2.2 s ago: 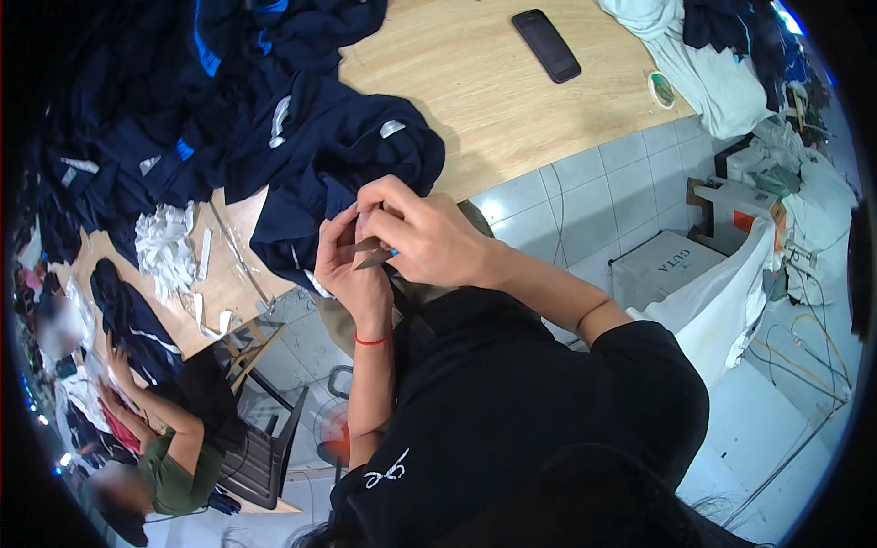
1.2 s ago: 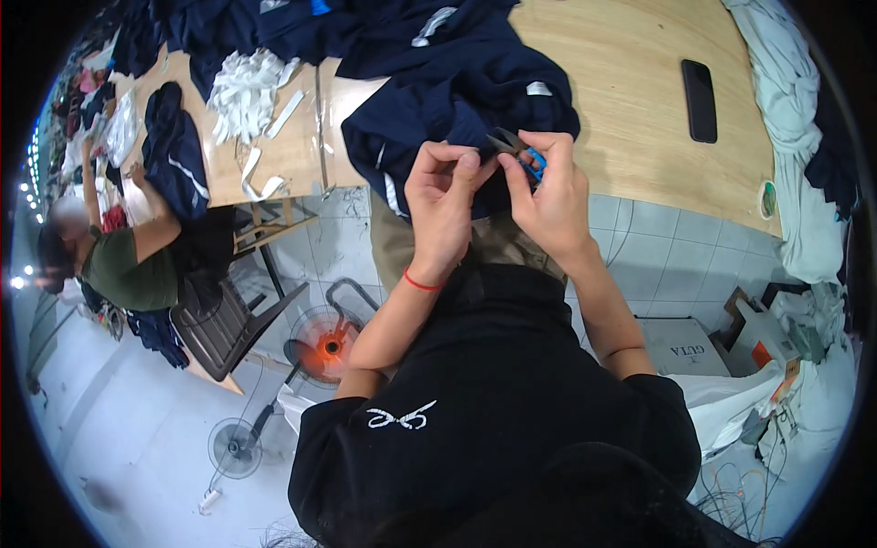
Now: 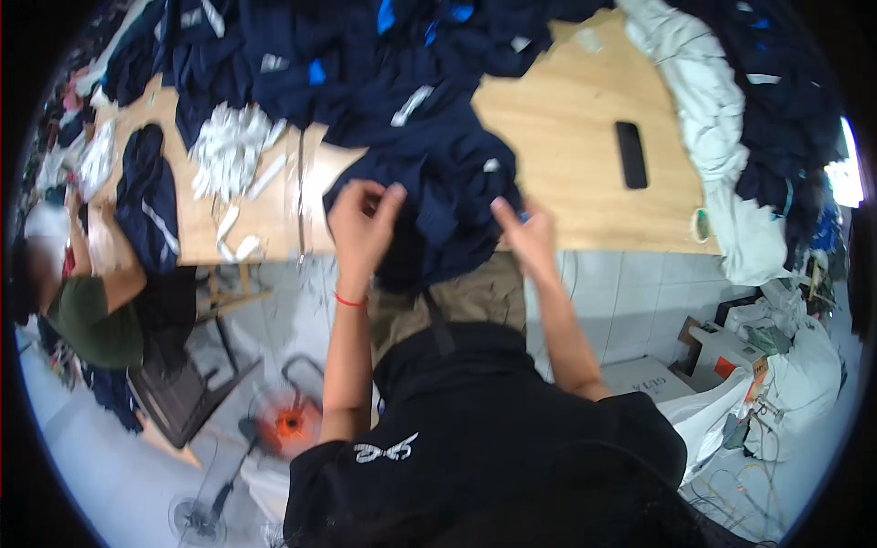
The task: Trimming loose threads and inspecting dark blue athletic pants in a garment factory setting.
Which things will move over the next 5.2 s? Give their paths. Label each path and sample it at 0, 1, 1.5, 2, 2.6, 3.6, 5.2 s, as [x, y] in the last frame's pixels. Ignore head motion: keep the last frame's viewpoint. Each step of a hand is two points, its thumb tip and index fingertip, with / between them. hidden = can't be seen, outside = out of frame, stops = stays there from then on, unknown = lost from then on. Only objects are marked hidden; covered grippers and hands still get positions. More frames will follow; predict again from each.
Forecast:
dark blue athletic pants: [432, 199] [429, 199] [425, 189] [427, 218] [428, 215] [427, 239] [431, 214]
blue-handled thread snips: [523, 216] [582, 214] [587, 209] [597, 227] [662, 214] [669, 246] [510, 255]
left hand: [398, 191]/[382, 195] [298, 223]/[300, 201] [272, 201]/[287, 193] [258, 236]/[265, 231] [324, 275]/[305, 268] [281, 283]/[262, 280] [416, 252]/[443, 247]
right hand: [497, 204]/[500, 214] [586, 160]/[583, 168] [604, 146]/[593, 145] [617, 163]/[608, 158] [641, 197]/[642, 181] [642, 200]/[671, 213] [479, 242]/[486, 245]

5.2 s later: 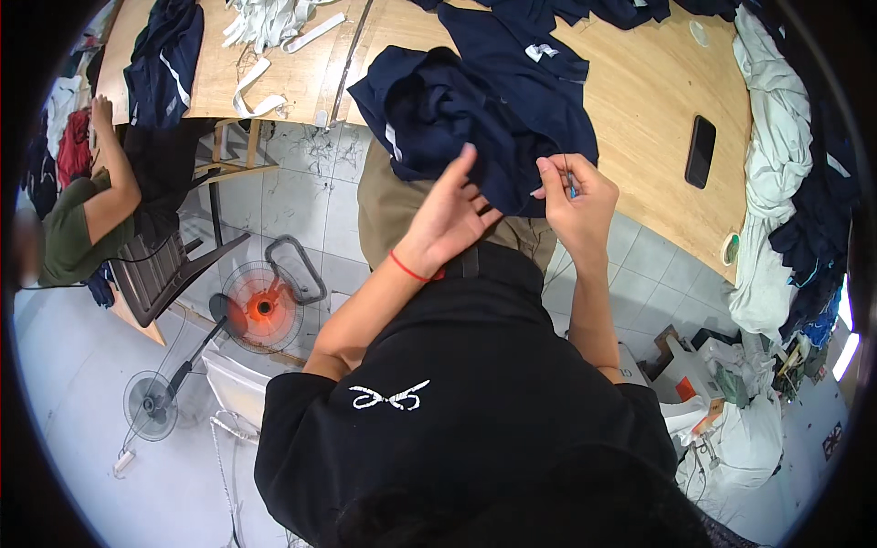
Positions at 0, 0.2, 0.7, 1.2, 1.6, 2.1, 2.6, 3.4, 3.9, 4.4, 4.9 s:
dark blue athletic pants: [486, 116] [483, 108] [465, 110] [477, 108] [471, 108] [459, 123] [469, 124] [479, 117] [484, 138] [480, 137] [449, 128]
blue-handled thread snips: [571, 188] [574, 186] [567, 182] [570, 254] [557, 195] [553, 163] [589, 185] [568, 155] [566, 129] [565, 145] [518, 147]
left hand: [468, 148]/[495, 154] [460, 130]/[492, 121] [432, 153]/[432, 100] [481, 154]/[442, 94] [419, 139]/[419, 109] [382, 83]/[369, 77] [383, 108]/[414, 67] [453, 146]/[438, 141] [483, 161]/[489, 159] [440, 162]/[454, 145] [360, 122]/[386, 92]
right hand: [543, 162]/[547, 168] [550, 162]/[551, 170] [521, 168]/[524, 131] [548, 202]/[563, 209] [547, 183]/[556, 179] [513, 145]/[514, 141] [545, 147]/[547, 117] [527, 121]/[536, 138] [552, 111]/[545, 132] [528, 117]/[528, 123] [496, 156]/[505, 144]

